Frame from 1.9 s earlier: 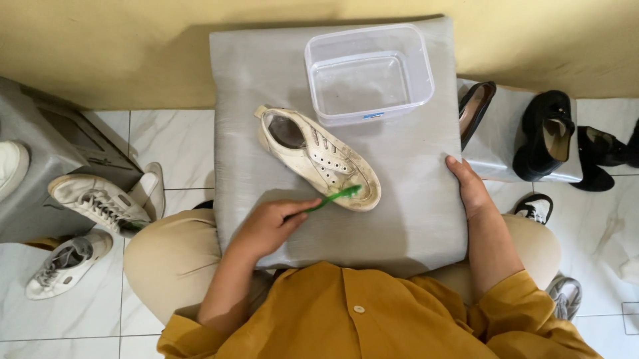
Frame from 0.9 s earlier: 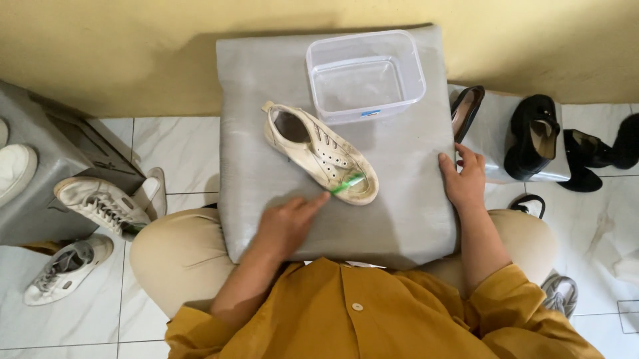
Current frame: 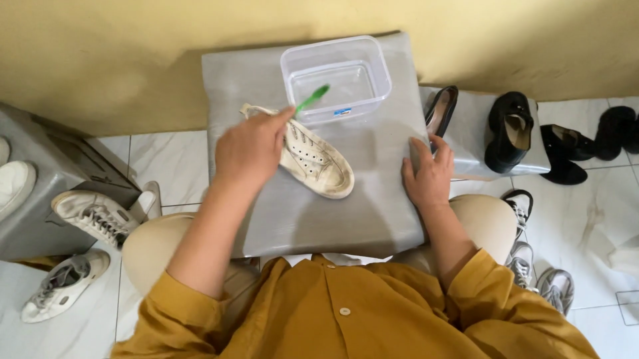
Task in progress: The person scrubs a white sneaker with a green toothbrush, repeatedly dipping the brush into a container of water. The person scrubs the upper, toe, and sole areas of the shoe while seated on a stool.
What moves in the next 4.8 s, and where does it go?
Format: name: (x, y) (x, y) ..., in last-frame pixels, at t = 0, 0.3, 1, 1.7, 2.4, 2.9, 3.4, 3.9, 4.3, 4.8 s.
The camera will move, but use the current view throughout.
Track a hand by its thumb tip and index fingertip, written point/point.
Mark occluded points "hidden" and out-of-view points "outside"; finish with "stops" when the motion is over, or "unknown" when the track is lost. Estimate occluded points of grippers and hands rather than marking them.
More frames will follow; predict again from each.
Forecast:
green toothbrush: (302, 106) (307, 78) (310, 81) (284, 111) (294, 175) (309, 184) (314, 192) (302, 184) (303, 188) (290, 187)
left hand: (282, 132)/(293, 115) (292, 90)/(299, 91) (291, 89)/(292, 96) (269, 143)/(273, 121) (279, 199)/(288, 180) (291, 208)/(305, 189) (294, 214)/(309, 197) (284, 203)/(298, 186) (286, 211)/(298, 194) (272, 209)/(284, 192)
right hand: (407, 160)/(415, 140) (401, 159)/(408, 142) (400, 159)/(407, 141) (402, 160)/(409, 143) (404, 165)/(410, 148) (404, 167)/(410, 148) (406, 167)/(411, 148) (407, 166)/(412, 147) (407, 166)/(412, 147) (420, 165)/(433, 142)

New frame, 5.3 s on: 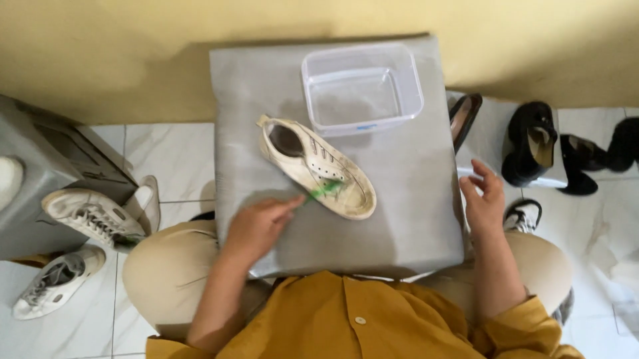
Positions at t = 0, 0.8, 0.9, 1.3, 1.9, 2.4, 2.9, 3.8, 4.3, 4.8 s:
green toothbrush: (312, 195) (318, 199) (342, 217) (301, 179) (335, 204) (334, 204) (330, 199) (342, 213) (338, 212) (306, 204)
left hand: (291, 218)/(305, 201) (291, 227)/(305, 206) (319, 235)/(337, 219) (282, 208)/(290, 188) (312, 224)/(328, 207) (311, 222)/(328, 207) (307, 221)/(323, 203) (318, 232)/(335, 217) (313, 230)/(330, 216) (286, 220)/(299, 207)
right hand: (464, 180)/(476, 161) (439, 186)/(458, 160) (436, 186)/(457, 159) (436, 183)/(458, 155) stops

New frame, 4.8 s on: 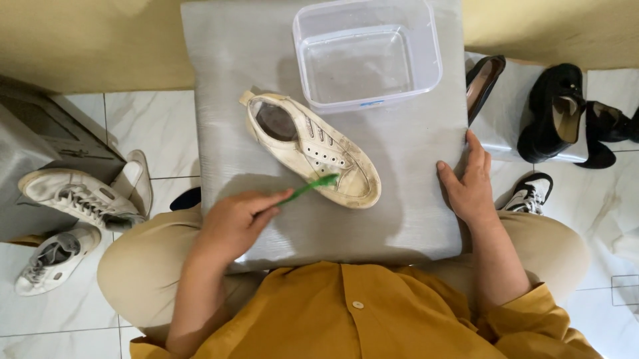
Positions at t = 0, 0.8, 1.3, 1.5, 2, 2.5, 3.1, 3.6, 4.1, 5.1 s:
green toothbrush: (299, 192) (201, 130) (306, 34) (317, 22) (308, 40) (343, 28) (278, 155) (284, 175) (259, 165) (272, 162)
left hand: (277, 211)/(291, 196) (188, 168)/(190, 140) (288, 39)/(290, 47) (294, 27)/(295, 42) (281, 44)/(282, 59) (289, 64)/(330, 35) (256, 186)/(266, 166) (262, 194)/(277, 177) (238, 188)/(251, 166) (252, 187)/(264, 168)
right hand: (440, 163)/(470, 130) (440, 159)/(470, 128) (429, 141)/(459, 112) (429, 142)/(460, 113) (432, 143)/(462, 114) (435, 146)/(465, 117) (433, 150)/(462, 120) stops

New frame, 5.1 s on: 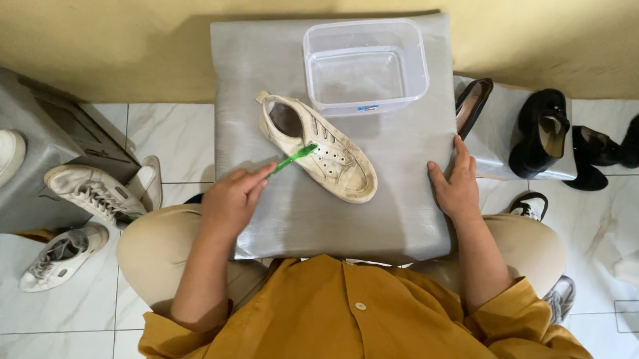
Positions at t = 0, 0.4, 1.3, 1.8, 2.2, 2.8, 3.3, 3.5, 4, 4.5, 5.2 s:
green toothbrush: (284, 164) (291, 153) (305, 161) (291, 158) (293, 170) (265, 159) (275, 166) (283, 171) (306, 183) (309, 182) (331, 191)
left hand: (264, 185)/(276, 168) (277, 178)/(286, 160) (288, 183)/(298, 163) (272, 180)/(281, 160) (273, 188)/(286, 171) (246, 181)/(256, 164) (252, 185)/(267, 168) (261, 190)/(275, 174) (285, 200)/(301, 184) (290, 198)/(305, 182) (310, 203)/(326, 191)

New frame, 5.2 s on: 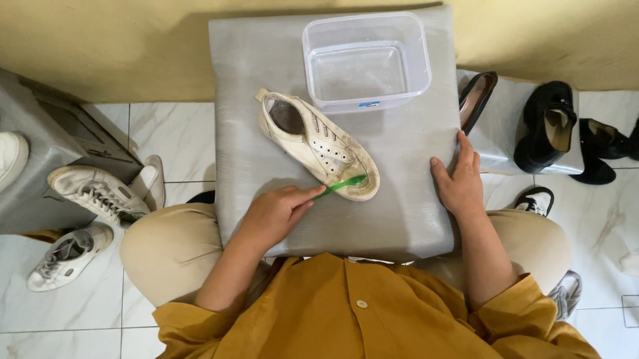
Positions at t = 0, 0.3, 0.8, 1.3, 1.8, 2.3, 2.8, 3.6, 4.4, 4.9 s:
green toothbrush: (330, 188) (294, 170) (313, 165) (310, 159) (312, 160) (324, 170) (325, 173) (284, 149) (316, 167) (307, 160)
left hand: (310, 201)/(326, 188) (273, 188)/(288, 171) (296, 187)/(306, 168) (293, 182)/(303, 162) (294, 180)/(305, 164) (304, 188)/(315, 176) (305, 191)/(316, 177) (267, 175)/(276, 154) (300, 189)/(310, 172) (289, 182)/(299, 168)

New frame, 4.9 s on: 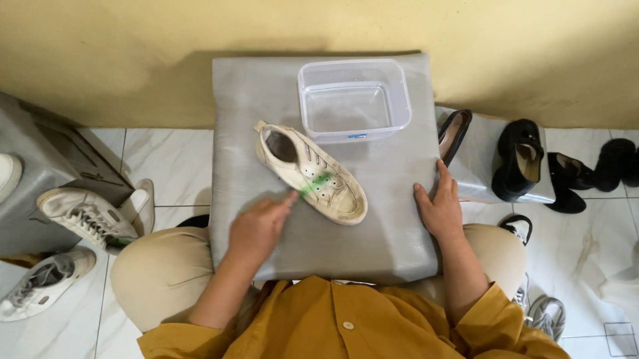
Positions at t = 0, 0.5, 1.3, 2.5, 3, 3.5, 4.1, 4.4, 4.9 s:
green toothbrush: (305, 190) (254, 150) (327, 91) (304, 141) (293, 181) (296, 183) (321, 201) (292, 177) (301, 186)
left hand: (287, 211)/(297, 198) (242, 176)/(247, 157) (309, 101)/(312, 105) (289, 165)/(293, 136) (271, 208)/(284, 191) (280, 210)/(292, 191) (299, 222)/(315, 205) (273, 200)/(284, 184) (284, 208)/(296, 193)

